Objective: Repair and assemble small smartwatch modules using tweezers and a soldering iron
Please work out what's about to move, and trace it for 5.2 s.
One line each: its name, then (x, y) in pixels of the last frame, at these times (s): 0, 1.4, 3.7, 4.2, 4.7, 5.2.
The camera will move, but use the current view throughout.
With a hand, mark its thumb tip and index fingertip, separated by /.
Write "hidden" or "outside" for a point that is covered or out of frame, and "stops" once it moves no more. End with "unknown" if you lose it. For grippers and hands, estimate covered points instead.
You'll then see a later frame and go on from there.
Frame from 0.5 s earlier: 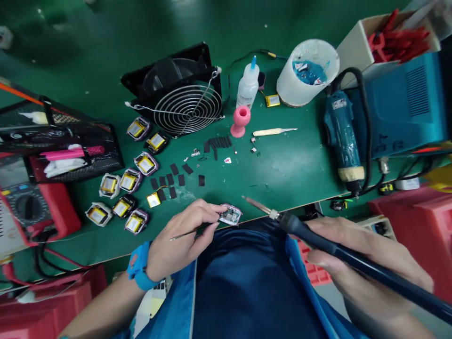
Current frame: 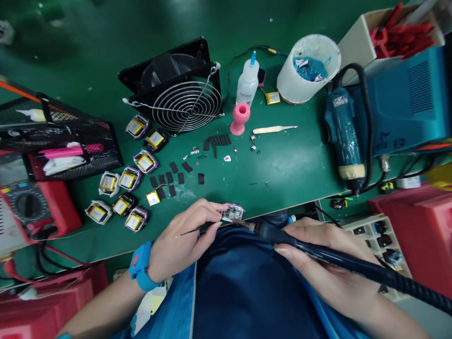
dark blue soldering iron: (318, 252) (321, 245) hidden (275, 221) (341, 147) (271, 217)
black tweezers: (198, 229) (197, 226) (199, 236) (190, 235) (192, 236) (192, 231)
right hand: (281, 248)/(285, 243) (281, 239)/(288, 232) unknown

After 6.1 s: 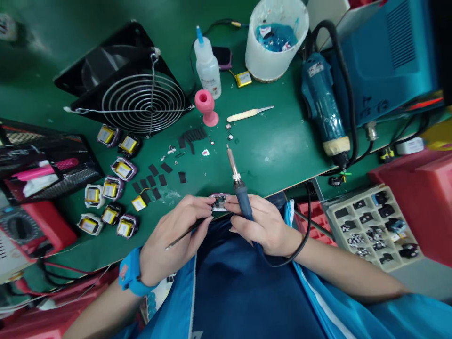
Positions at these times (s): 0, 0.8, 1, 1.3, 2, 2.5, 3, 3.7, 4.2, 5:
dark blue soldering iron: (247, 213) (292, 217) (310, 219) (300, 229) (296, 226) (298, 233) (318, 222) (251, 216) stops
black tweezers: (189, 231) (189, 223) (190, 224) (190, 225) (190, 224) (191, 224) (184, 229) (193, 224) (194, 218) (192, 223)
left hand: (209, 220)/(216, 217) (211, 215)/(214, 216) (210, 216)/(213, 217) (208, 216)/(213, 218) (208, 215)/(213, 217) (208, 216)/(213, 218) (209, 219)/(214, 219) (216, 208)/(219, 209) (216, 206)/(217, 205) (216, 210)/(220, 209)

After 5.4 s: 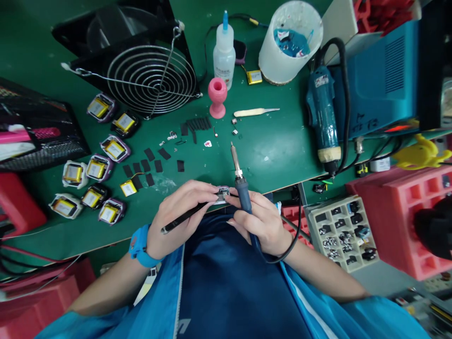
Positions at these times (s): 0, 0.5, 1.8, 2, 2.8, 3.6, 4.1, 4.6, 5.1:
dark blue soldering iron: (247, 207) (247, 207) (244, 209) (243, 208) (244, 206) (291, 209) (312, 222) (301, 229) (301, 229)
left hand: (213, 203)/(219, 202) (214, 203)/(221, 203) (213, 200)/(213, 198) stops
right hand: (229, 220)/(232, 222) (229, 220)/(232, 222) (227, 221)/(229, 224) (227, 221)/(229, 224) (227, 222)/(228, 224) (287, 246)/(276, 195) (276, 224)/(277, 213) (266, 222)/(265, 213) (264, 223)/(260, 215)

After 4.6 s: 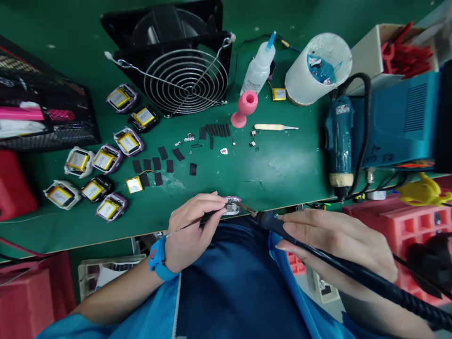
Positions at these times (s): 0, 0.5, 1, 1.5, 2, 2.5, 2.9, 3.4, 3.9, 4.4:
dark blue soldering iron: (325, 256) (326, 258) (334, 255) (334, 257) (332, 258) (287, 232) (264, 219) stops
open smartwatch module with exposed circuit board: (231, 206) (231, 205) (229, 204) (229, 205) (229, 204) (228, 204) (220, 204) stops
right hand: (283, 242)/(285, 233) (281, 243)/(281, 235) (291, 243)/(297, 235) (283, 246)/(288, 238) (280, 245)/(283, 235) unknown

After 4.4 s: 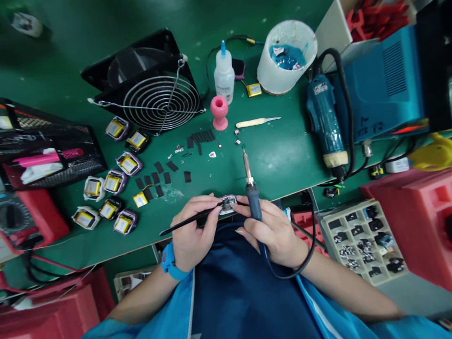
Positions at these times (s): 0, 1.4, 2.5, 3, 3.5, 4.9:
dark blue soldering iron: (257, 215) (327, 237) (317, 239) (350, 200) hidden hidden
black tweezers: (192, 218) (196, 219) (196, 219) (191, 220) hidden (267, 217)
open smartwatch module with exposed circuit board: (227, 204) (240, 203) (241, 203) (232, 204) (216, 198) (238, 199)
right hand: (238, 229)/(243, 232) (287, 235)/(290, 227) (268, 233)/(271, 231) (320, 200)/(320, 185) unknown

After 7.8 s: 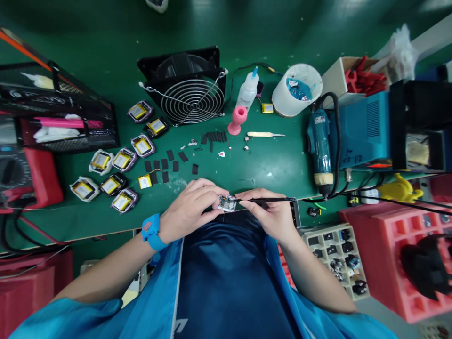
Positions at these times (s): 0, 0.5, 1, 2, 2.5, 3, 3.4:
black tweezers: (264, 200) (260, 204) (260, 199) (261, 227) (260, 238) (261, 232) (261, 241)
right hand: (241, 202)/(239, 201) (235, 206)/(233, 209) (237, 202)/(235, 201) (235, 221)/(226, 218) (234, 225)/(226, 228) (235, 224)/(228, 224) (235, 224)/(229, 224)

